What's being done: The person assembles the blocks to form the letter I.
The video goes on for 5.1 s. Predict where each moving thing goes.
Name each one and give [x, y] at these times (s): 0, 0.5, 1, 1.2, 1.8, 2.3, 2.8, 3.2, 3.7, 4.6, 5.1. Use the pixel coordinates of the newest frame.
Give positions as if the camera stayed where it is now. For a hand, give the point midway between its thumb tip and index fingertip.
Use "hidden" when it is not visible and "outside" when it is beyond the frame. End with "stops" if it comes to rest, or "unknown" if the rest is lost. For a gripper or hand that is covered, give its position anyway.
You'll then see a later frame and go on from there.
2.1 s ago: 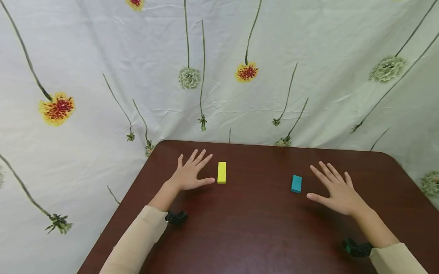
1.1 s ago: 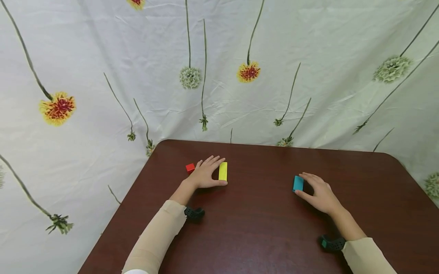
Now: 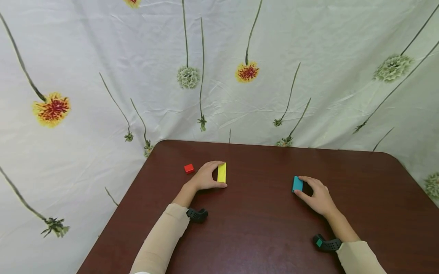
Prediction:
yellow rectangular block: [222, 173] [222, 173] [222, 173] [222, 173] [225, 170] [232, 167] [240, 168] [244, 170] [250, 175] [257, 183] [257, 184]
left hand: [217, 173] [217, 173] [217, 173] [217, 173] [220, 171] [227, 168] [234, 169] [239, 171] [246, 176] [252, 184] [252, 185]

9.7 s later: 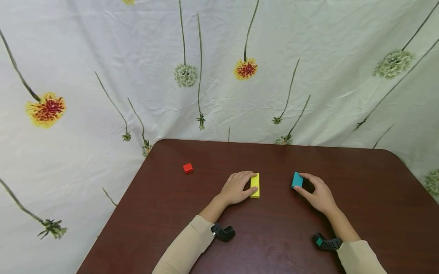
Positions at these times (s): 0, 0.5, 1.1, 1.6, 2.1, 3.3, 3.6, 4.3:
blue rectangular block: [297, 180] [294, 182] [284, 185] [277, 188] [267, 191] [254, 207] [253, 211] [254, 213]
right hand: [288, 180] [285, 182] [274, 185] [268, 189] [258, 191] [244, 208] [242, 211] [242, 214]

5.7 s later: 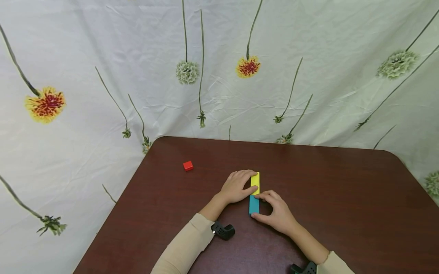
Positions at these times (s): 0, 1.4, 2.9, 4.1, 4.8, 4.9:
right hand: [243, 206] [251, 189] [247, 188] stops

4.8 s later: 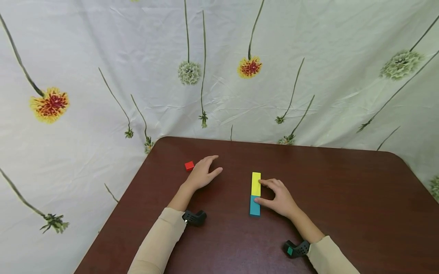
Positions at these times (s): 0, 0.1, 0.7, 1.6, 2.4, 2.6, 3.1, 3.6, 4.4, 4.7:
small red cube: [189, 166] [189, 166] [189, 166] [190, 165] [189, 166] [189, 166] [190, 166] [190, 164] [201, 155] [207, 154]

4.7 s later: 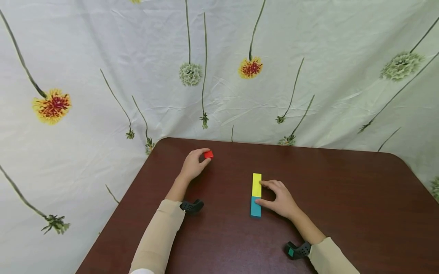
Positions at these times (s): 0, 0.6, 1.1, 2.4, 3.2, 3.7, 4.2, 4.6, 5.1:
small red cube: [209, 155] [225, 154] [239, 156] [259, 162] [258, 164] stops
left hand: [202, 154] [218, 154] [232, 156] [252, 161] [251, 163] stops

